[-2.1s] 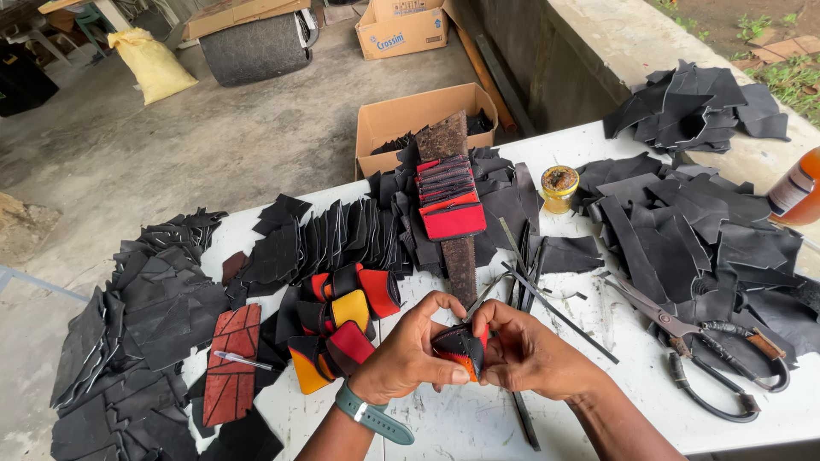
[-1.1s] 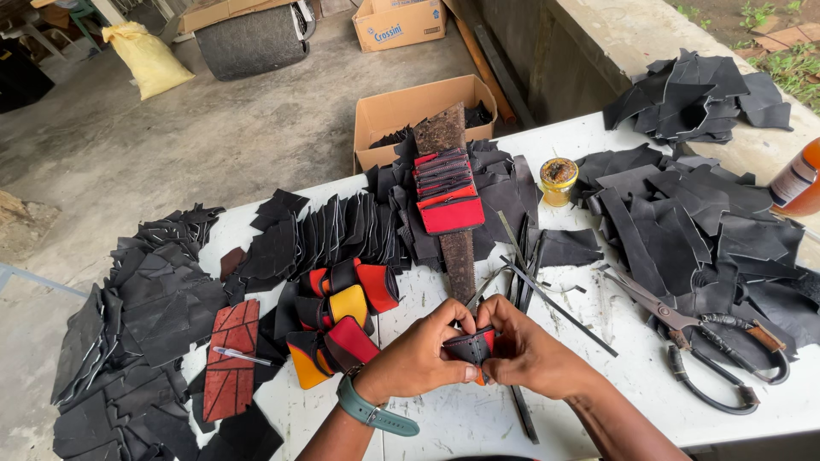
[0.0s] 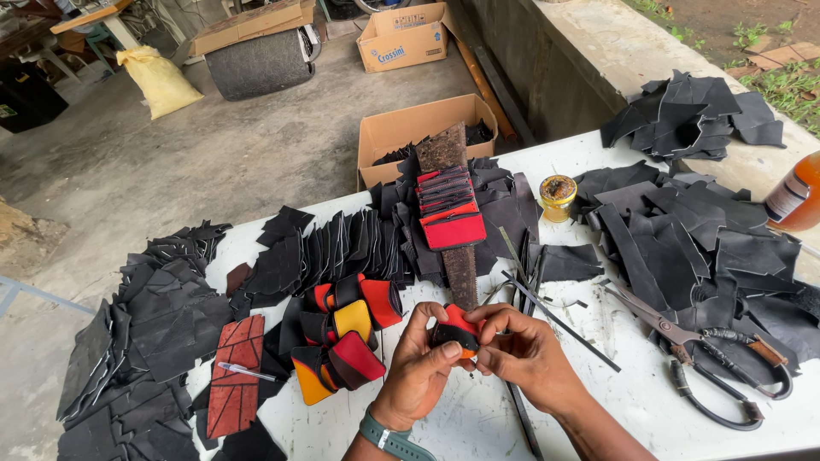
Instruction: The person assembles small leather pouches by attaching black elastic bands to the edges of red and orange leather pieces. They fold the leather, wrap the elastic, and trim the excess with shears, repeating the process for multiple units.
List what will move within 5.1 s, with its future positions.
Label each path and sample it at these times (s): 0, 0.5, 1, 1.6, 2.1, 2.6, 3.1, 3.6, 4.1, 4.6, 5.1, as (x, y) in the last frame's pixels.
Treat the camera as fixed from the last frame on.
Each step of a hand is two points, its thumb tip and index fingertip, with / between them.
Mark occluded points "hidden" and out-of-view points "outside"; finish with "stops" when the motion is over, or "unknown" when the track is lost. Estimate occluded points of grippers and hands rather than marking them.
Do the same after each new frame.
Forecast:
red and orange leather pouch with black trim: (457, 336) (471, 323) (482, 326) (488, 396) (498, 396) (493, 398) (491, 416) (497, 389) (497, 386) (496, 380) (489, 370)
left hand: (451, 346)/(444, 317) (469, 359)/(449, 329) (464, 328)/(456, 291) (478, 385)/(479, 388) (488, 407)/(493, 401) (480, 381)/(481, 384) (482, 424)/(476, 413) (495, 377)/(485, 375) (492, 393)/(485, 379) (493, 384)/(481, 376) (484, 391)/(478, 368)
right hand: (482, 358)/(486, 348) (496, 319)/(479, 293) (465, 347)/(478, 303) (523, 398)/(489, 349) (509, 391)/(495, 363) (506, 373)/(500, 362) (503, 422)/(496, 423) (504, 377)/(507, 392) (507, 385)/(502, 391) (498, 379)/(493, 379) (506, 397)/(499, 369)

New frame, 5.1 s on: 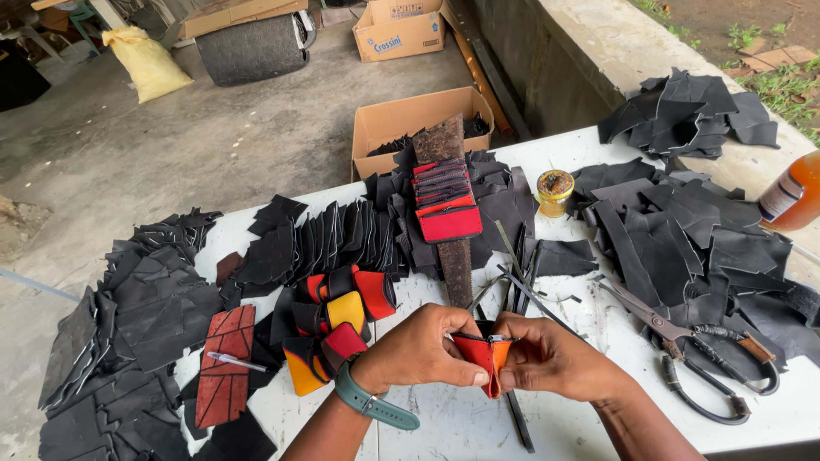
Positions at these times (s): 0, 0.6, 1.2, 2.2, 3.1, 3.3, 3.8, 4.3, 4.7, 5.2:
red and orange leather pouch with black trim: (484, 360) (484, 363) (486, 354) (474, 337) (474, 346) (474, 347) (475, 357) (477, 354) (474, 367) (476, 353)
left hand: (479, 381)/(474, 358) (481, 386)/(470, 363) (479, 376)/(466, 354) (474, 331)/(471, 304) (474, 362)/(466, 321) (485, 367)/(475, 323) (479, 386)/(474, 337) (477, 385)/(472, 338) (471, 392)/(468, 346) (477, 372)/(479, 330)
right hand: (501, 387)/(494, 359) (502, 390)/(493, 365) (494, 375)/(491, 355) (499, 333)/(495, 312) (490, 368)/(490, 331) (485, 366)/(485, 334) (487, 391)/(487, 349) (494, 388)/(493, 345) (488, 394)/(486, 346) (484, 374)/(483, 337)

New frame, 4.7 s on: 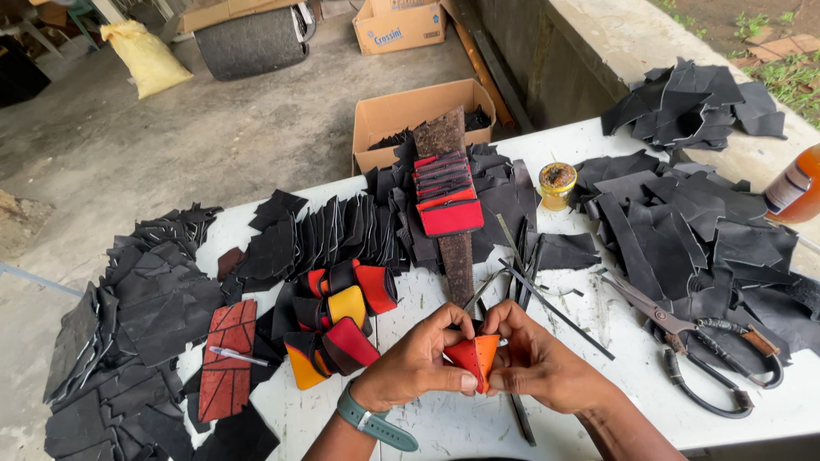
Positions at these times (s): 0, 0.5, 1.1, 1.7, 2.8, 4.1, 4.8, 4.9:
red and orange leather pouch with black trim: (475, 359) (477, 344) (471, 357) (477, 356) (487, 380) (458, 301) (467, 304) (469, 305)
left hand: (472, 383)/(470, 338) (479, 363)/(481, 322) (467, 358)/(459, 311) (459, 348)/(468, 325) (507, 345)/(501, 348) (450, 314)/(445, 296) (461, 311)/(465, 288) (463, 311)/(467, 288)
right hand: (490, 385)/(487, 337) (486, 366)/(485, 329) (477, 354)/(485, 337) (484, 386)/(478, 335) (500, 324)/(505, 320) (517, 310)/(510, 301) (483, 317)/(481, 319) (483, 318)/(481, 320)

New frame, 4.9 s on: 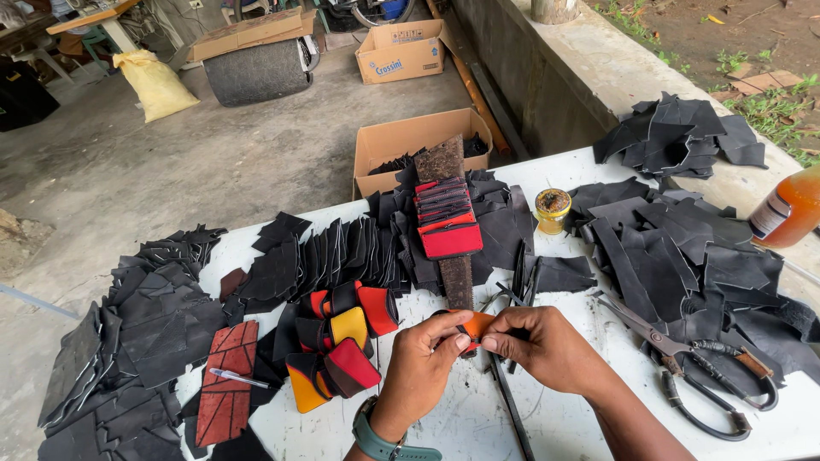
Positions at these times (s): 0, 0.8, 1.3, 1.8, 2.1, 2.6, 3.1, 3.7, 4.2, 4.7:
red and orange leather pouch with black trim: (471, 330) (471, 321) (472, 337) (465, 338) (463, 349) (456, 356) (471, 338) (467, 353) (461, 355) (459, 372)
left hand: (466, 337)/(469, 314) (468, 343)/(459, 321) (466, 351)/(456, 334) (473, 349)/(458, 334) (468, 356)/(450, 341) (445, 376)/(429, 352) (467, 372)/(452, 335) (458, 379)/(447, 353) (449, 381)/(444, 342) (464, 383)/(443, 358)
right hand: (486, 344)/(484, 345) (511, 341)/(515, 337) (506, 330)/(504, 330) (500, 336)/(496, 334) (504, 334)/(499, 327) (482, 360)/(480, 360) (477, 361)/(478, 352) (488, 349)/(496, 344) (477, 355)/(487, 347) (505, 359)/(504, 352)

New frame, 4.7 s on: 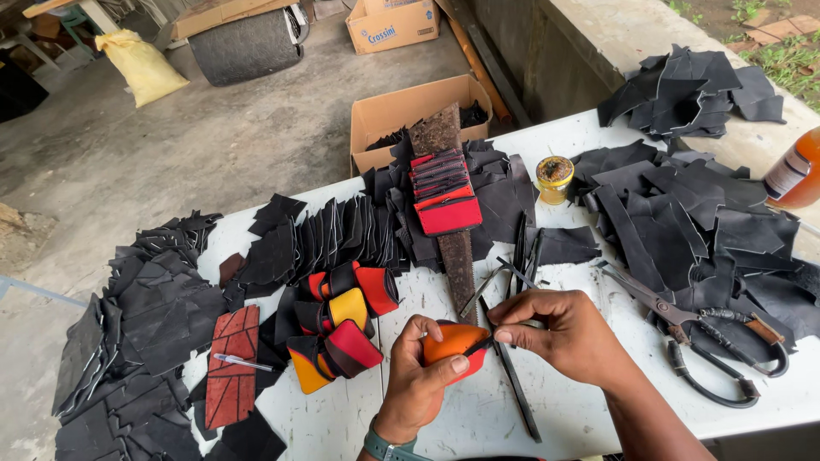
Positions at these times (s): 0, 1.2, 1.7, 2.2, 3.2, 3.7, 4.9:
red and orange leather pouch with black trim: (455, 350) (467, 335) (471, 342) (475, 345) (455, 338) (465, 343) (453, 343)
left hand: (460, 360)/(439, 336) (469, 369)/(459, 296) (473, 378)/(459, 312) (474, 380)/(461, 313) (445, 366)/(460, 320) (455, 389)/(468, 324) (444, 383)/(454, 318)
right hand: (501, 335)/(500, 328) (482, 350)/(472, 341) (494, 339)/(495, 337) (496, 337)/(497, 333) (474, 346)/(462, 312) (471, 363)/(461, 322) (455, 363)/(448, 323)

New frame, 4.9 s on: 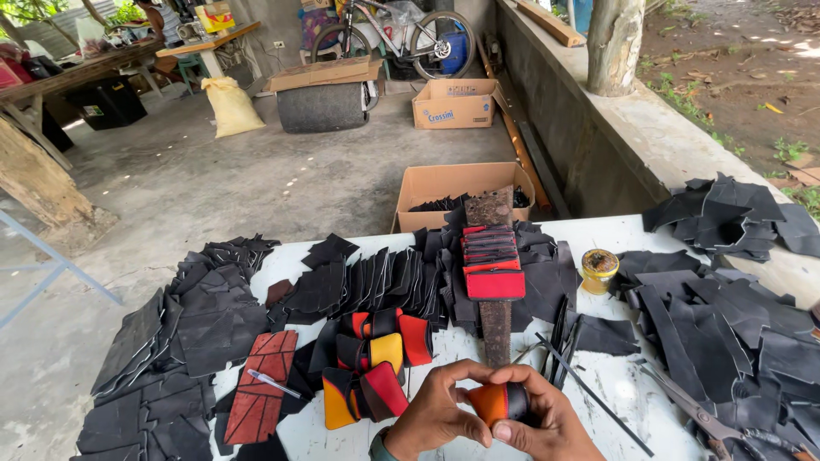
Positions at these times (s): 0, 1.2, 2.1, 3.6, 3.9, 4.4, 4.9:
red and orange leather pouch with black trim: (497, 403) (526, 396) (533, 392) (516, 411) (520, 426) (534, 415) (537, 406)
left hand: (488, 442)/(499, 379) (534, 437)/(525, 362) (546, 428)/(526, 342) (488, 410)/(515, 386) (495, 423)/(523, 402) outside/(542, 391) (550, 450)/(552, 382)
right hand: (497, 425)/(493, 382) (579, 366)/(528, 351) (562, 364)/(531, 349) (551, 418)/(544, 396) (561, 441)/(542, 411) (577, 373)/(537, 369) (580, 379)/(544, 364)

